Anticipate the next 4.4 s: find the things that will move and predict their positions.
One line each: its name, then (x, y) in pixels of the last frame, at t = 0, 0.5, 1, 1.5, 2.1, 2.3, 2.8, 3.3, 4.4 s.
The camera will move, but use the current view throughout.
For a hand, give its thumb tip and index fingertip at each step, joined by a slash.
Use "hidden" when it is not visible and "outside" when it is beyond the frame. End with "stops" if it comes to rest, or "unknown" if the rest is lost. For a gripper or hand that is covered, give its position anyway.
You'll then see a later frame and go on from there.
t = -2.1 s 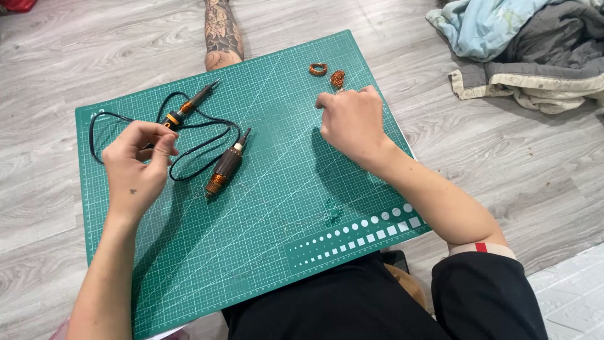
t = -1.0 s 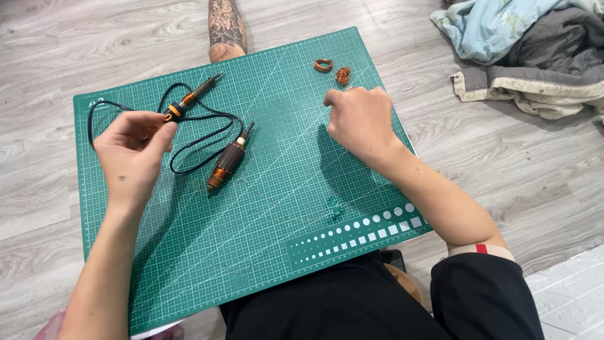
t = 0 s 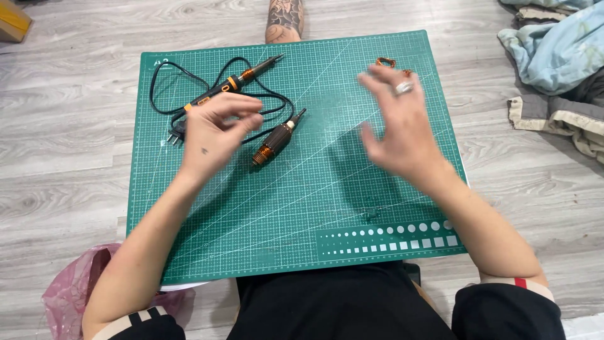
thin copper wire tangle: (257, 113) (306, 151) (311, 160) (313, 160) (306, 165) (307, 164) (314, 165) (306, 167) (309, 166)
left hand: (261, 115)/(262, 103) (301, 150)/(306, 142) (307, 164)/(308, 153) (310, 169)/(314, 153) (316, 178)/(313, 154) (314, 174)/(313, 152) (314, 172)/(313, 154) (311, 172)/(310, 159) (301, 165)/(304, 163)
right hand: (367, 123)/(357, 78) (324, 155)/(320, 157) (324, 154)/(322, 157) (323, 152)/(320, 157) (325, 146)/(324, 151) (321, 166)/(320, 150) (316, 161)/(316, 163) (310, 168)/(307, 172) (317, 163)/(316, 164)

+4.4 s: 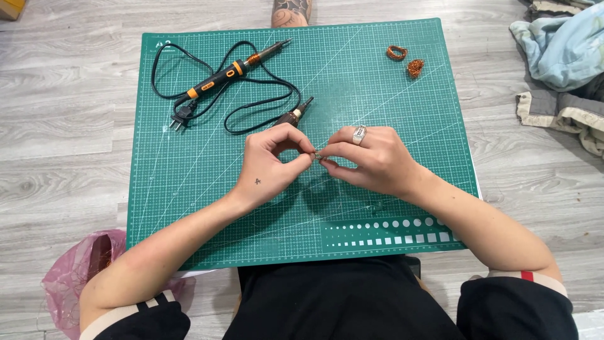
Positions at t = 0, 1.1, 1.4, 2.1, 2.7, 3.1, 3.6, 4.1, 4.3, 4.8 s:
thin copper wire tangle: (317, 156) (319, 154) (321, 155) (320, 154) (318, 155) (314, 154) (329, 155) (317, 138) (311, 137) (308, 136)
left hand: (308, 155)/(312, 152) (315, 155)/(317, 149) (315, 155)/(317, 147) (312, 150)/(315, 152) (307, 147)/(314, 157) (307, 150)/(317, 156) (322, 154)/(322, 153) (306, 138)/(304, 135) (300, 134)/(300, 132) (293, 137)/(304, 133)
right hand: (325, 153)/(325, 154) (324, 152)/(323, 151) (324, 153)/(322, 154) (325, 152)/(327, 153) (324, 158)/(318, 151) (328, 149)/(325, 154) (333, 145)/(326, 144) (330, 151)/(325, 151) (330, 155)/(326, 156) (345, 140)/(340, 139)

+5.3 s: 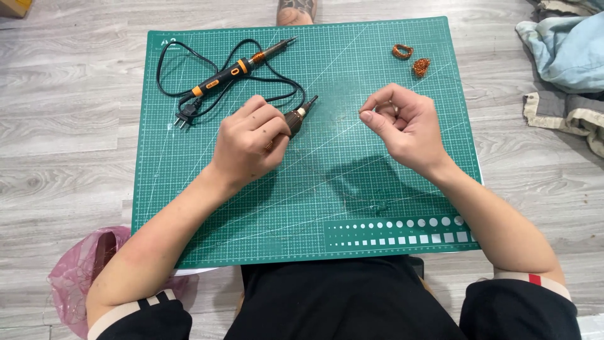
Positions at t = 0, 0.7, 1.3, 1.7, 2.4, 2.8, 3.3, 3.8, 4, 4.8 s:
thin copper wire tangle: (294, 135) (244, 100) (273, 122) (289, 135) hidden hidden (262, 92) (270, 97) (302, 125) (332, 148)
left hand: (278, 121)/(284, 137) (226, 83)/(238, 97) (234, 99)/(239, 111) (278, 125)/(285, 132) (304, 138)/(287, 143) (276, 106)/(273, 107) (254, 84)/(263, 88) (265, 94)/(271, 96) (299, 126)/(299, 127) (328, 162)/(328, 149)
right hand: (364, 112)/(361, 111) (370, 107)/(351, 109) (370, 111)/(358, 112) (348, 147)/(331, 122) (375, 107)/(364, 111) (377, 103)/(363, 100) (383, 100)/(369, 95) (371, 111)/(356, 83) (344, 129)/(340, 90) (338, 134)/(337, 138)

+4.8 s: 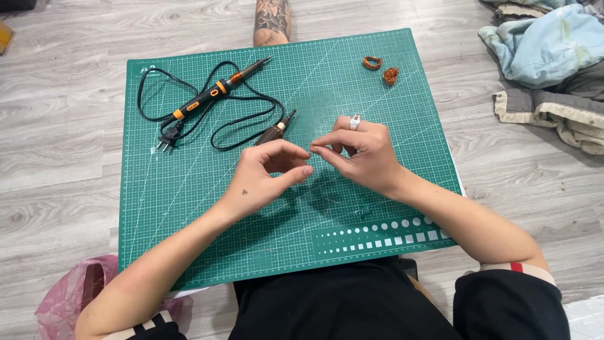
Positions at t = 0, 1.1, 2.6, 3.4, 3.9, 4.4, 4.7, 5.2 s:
thin copper wire tangle: (311, 157) (315, 177) (303, 170) (297, 176) (307, 167) (308, 167) (306, 158) (305, 155)
left hand: (308, 171)/(308, 159) (302, 156)/(301, 153) (299, 153)/(300, 147) (298, 155)/(302, 149) (307, 164)/(308, 158) (306, 165)/(304, 158) (297, 153)/(303, 148) (293, 152)/(297, 146)
right hand: (314, 143)/(314, 147) (308, 168)/(317, 160) (309, 155)/(309, 156) (318, 156)/(307, 166) (310, 168)/(307, 162) (313, 167)/(313, 166) (318, 161)/(316, 161) (319, 154)/(320, 155)

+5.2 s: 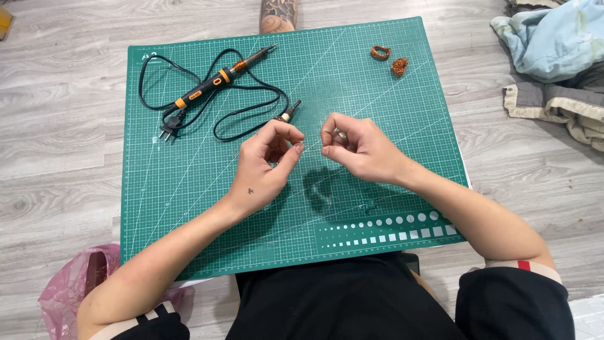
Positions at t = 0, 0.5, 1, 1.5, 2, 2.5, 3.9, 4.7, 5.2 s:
thin copper wire tangle: (311, 147) (317, 147) (315, 150) (314, 152) (320, 168) (302, 158) (325, 171) (317, 163) (317, 164)
left hand: (298, 144)/(303, 138) (302, 151)/(311, 145) (303, 156)/(311, 152) (304, 147)/(306, 143) (305, 145)/(308, 142) (298, 138)/(299, 136) (310, 152)/(312, 151) (313, 155)/(313, 155) (314, 156)/(314, 156)
right hand: (325, 147)/(326, 148) (327, 144)/(328, 145) (325, 152)/(323, 145) (319, 153)/(328, 143) (314, 153)/(320, 146) (307, 157)/(312, 160) (323, 130)/(323, 142) (331, 129)/(336, 110) (320, 148)/(319, 143)

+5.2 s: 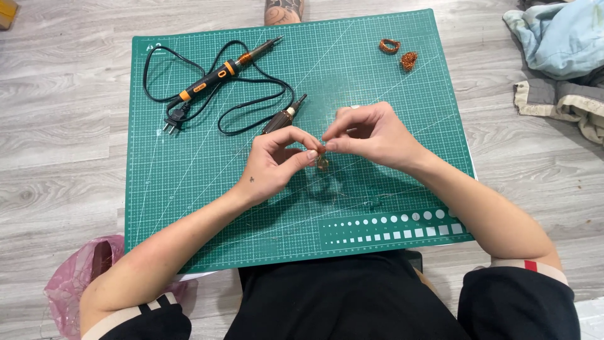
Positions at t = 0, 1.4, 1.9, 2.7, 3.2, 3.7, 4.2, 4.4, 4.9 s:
thin copper wire tangle: (322, 160) (324, 154) (322, 151) (324, 155) (324, 150) (320, 142) (317, 137) (314, 139) (312, 145)
left hand: (319, 152)/(319, 152) (319, 153)/(320, 148) (320, 149)/(319, 144) (320, 149)/(319, 150) (321, 143)/(319, 145) (317, 135)/(317, 135) (315, 139)/(313, 130) (312, 144)/(311, 134) (309, 146)/(312, 140)
right hand: (325, 143)/(325, 138) (329, 136)/(339, 130) (323, 150)/(324, 145) (333, 150)/(337, 150) (328, 145)/(332, 146) (325, 142)/(329, 143) (321, 141)/(320, 129) (323, 128)/(308, 95) (320, 143)/(307, 111)

